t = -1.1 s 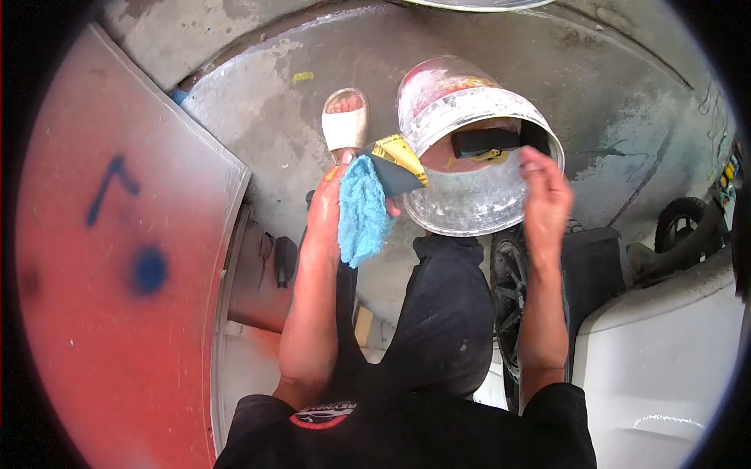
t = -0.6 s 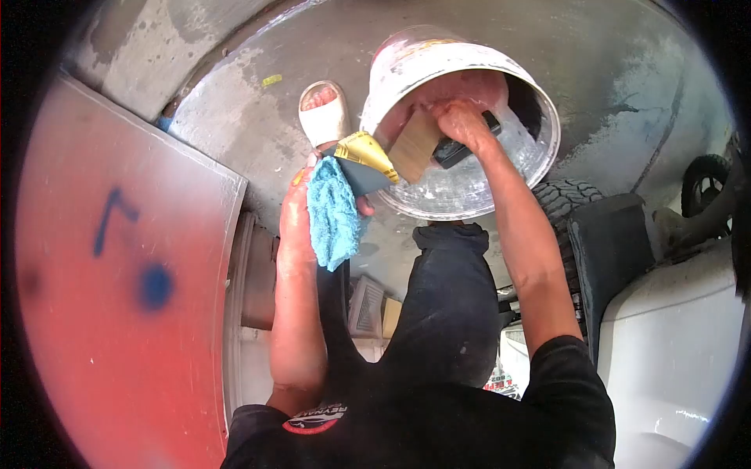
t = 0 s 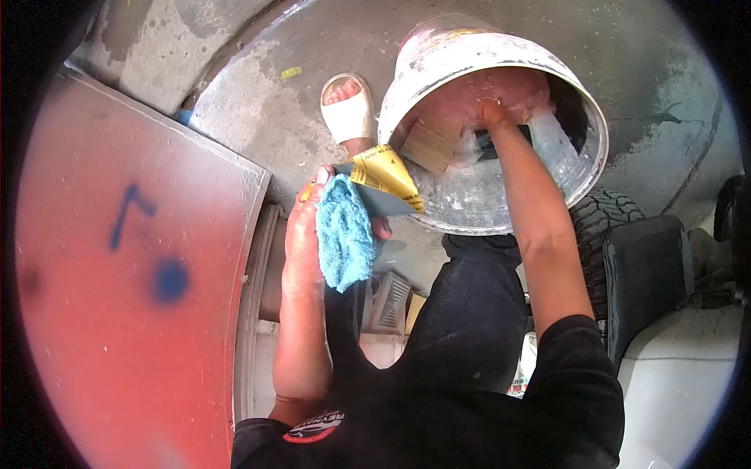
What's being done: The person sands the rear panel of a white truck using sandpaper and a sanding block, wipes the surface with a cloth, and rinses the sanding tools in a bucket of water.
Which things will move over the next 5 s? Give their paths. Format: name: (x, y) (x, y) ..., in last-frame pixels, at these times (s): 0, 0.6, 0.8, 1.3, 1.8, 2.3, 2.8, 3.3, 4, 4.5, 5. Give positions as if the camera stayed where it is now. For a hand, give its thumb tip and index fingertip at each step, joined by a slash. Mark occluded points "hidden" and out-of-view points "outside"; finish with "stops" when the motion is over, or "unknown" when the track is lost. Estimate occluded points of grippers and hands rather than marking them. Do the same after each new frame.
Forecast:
blue cloth with yellow-backed sandpaper: (354, 219) (364, 219) (369, 219) (366, 217) (352, 217) (346, 214) (355, 216) (362, 218) (260, 51) (162, 69) hidden
white sanding block: hidden hidden hidden hidden hidden hidden hidden hidden (535, 212) (522, 330) (517, 408)
left hand: (313, 168)/(363, 180) (324, 168)/(369, 178) (326, 168)/(372, 177) (323, 168)/(367, 178) (312, 168)/(355, 179) (311, 165)/(348, 176) (319, 166)/(357, 178) (326, 163)/(362, 167) (236, 18)/(253, 10) (128, 43)/(145, 34) unknown
right hand: (474, 103)/(475, 99) (460, 96)/(462, 99) (464, 85)/(467, 86) (431, 114)/(438, 111) (442, 111)/(446, 99) (446, 125)/(445, 108) (424, 131)/(423, 116) (412, 126)/(415, 118) (530, 233)/(530, 205) (502, 348)/(513, 317) (501, 416)/(510, 397)

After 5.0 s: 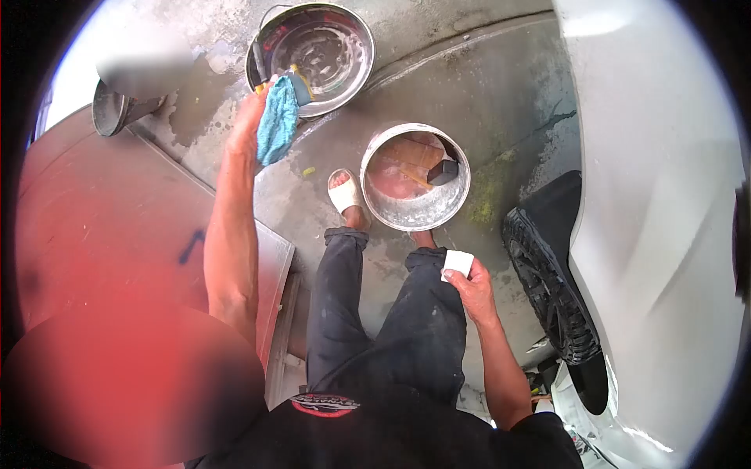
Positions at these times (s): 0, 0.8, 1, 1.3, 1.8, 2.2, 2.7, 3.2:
blue cloth with yellow-backed sandpaper: (280, 115) (336, 277) (353, 311) (370, 323) (442, 338) (482, 335) (478, 346) (478, 330)
white sanding block: (458, 265) (530, 305) (522, 320) (512, 360) (517, 380) (526, 373) (508, 345) (499, 348)
metal bucket with wire handle: (311, 61) (320, 233) (335, 276) (350, 296) (430, 309) (464, 303) (489, 321) (483, 309)
left hand: (273, 81)/(284, 88) (309, 261)/(320, 263) (329, 302)/(342, 300) (345, 316)/(355, 321) (433, 323)/(441, 327) (477, 323)/(475, 322) (474, 341)/(468, 336) (471, 322)/(470, 319)
right hand: (448, 271)/(449, 261) (523, 313)/(522, 303) (516, 328)/(517, 318) (507, 366)/(508, 356) (512, 385)/(513, 377) (522, 377)/(523, 370) (506, 349)/(506, 346) (498, 351)/(497, 345)

